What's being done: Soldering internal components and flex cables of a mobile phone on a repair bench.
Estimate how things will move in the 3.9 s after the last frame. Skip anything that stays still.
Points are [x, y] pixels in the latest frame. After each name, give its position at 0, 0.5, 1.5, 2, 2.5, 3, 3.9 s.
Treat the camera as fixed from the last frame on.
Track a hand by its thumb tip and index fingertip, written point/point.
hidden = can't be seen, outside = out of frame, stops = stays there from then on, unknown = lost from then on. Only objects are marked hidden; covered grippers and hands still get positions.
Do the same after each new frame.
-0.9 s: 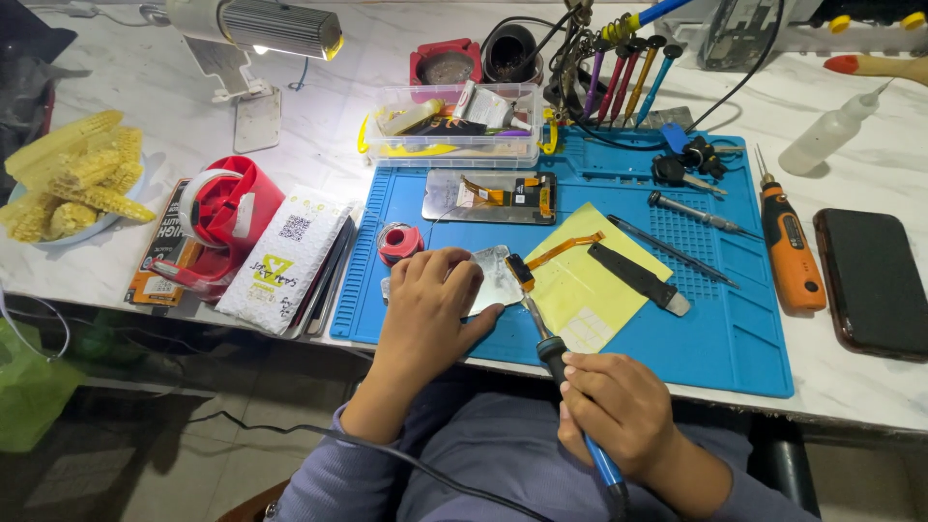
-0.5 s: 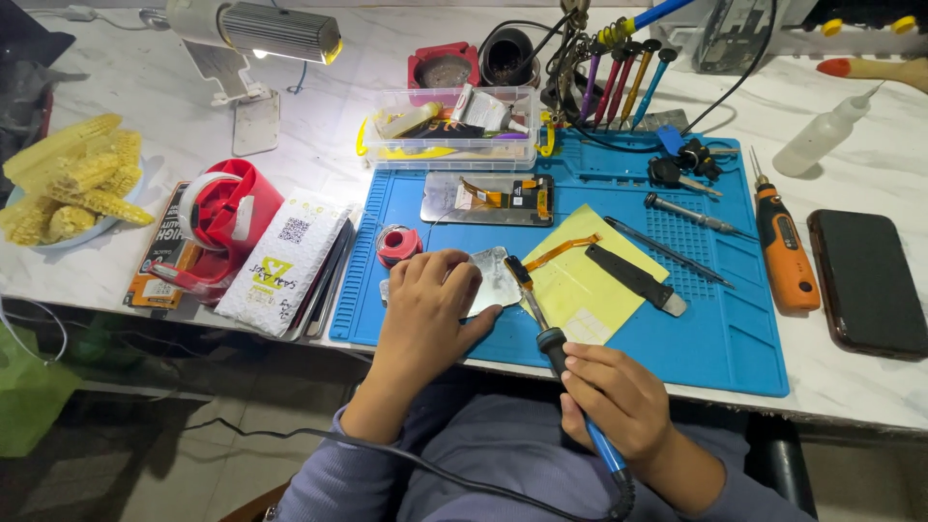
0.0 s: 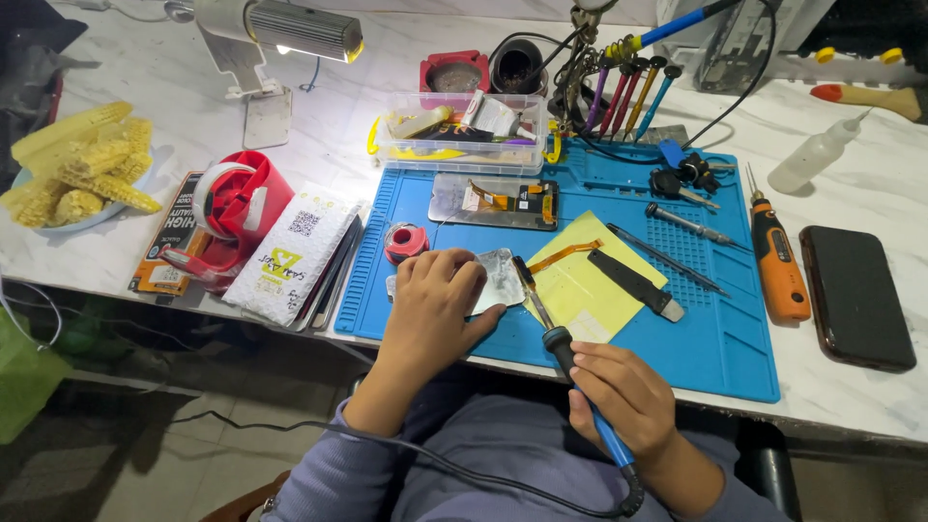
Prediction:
orange flex cable with small circuit board: [545, 262] [539, 259] [526, 259] [526, 259] [529, 257] [523, 257] [533, 261]

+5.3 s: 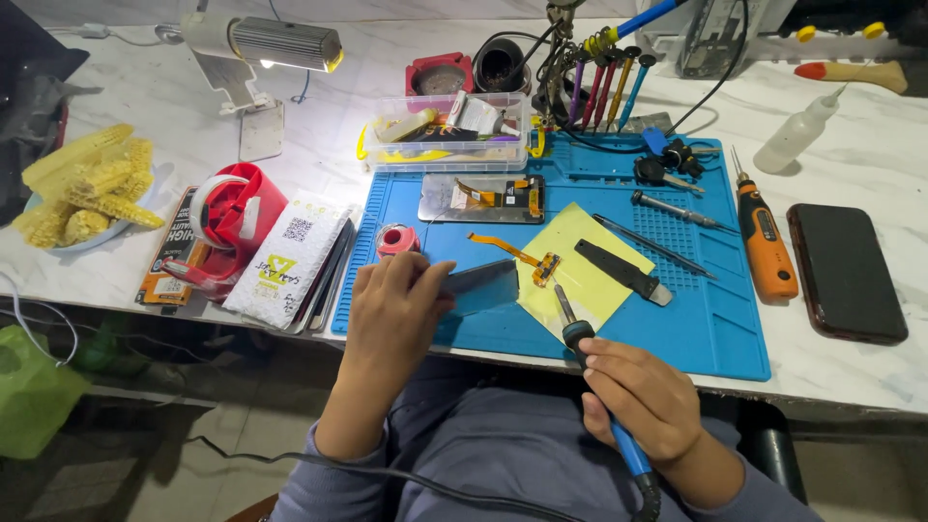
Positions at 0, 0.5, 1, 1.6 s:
blue and black soldering iron: [596, 377] [601, 378] [637, 396] [634, 332]
phone screen with black front and silver back: [461, 287] [436, 289] [434, 314] [428, 302]
left hand: [449, 296]/[449, 267] [418, 303]/[422, 327] [405, 347]/[417, 342] [427, 304]/[419, 308]
right hand: [585, 394]/[584, 375] [590, 397]/[589, 377] [628, 483]/[628, 409] [601, 376]/[619, 358]

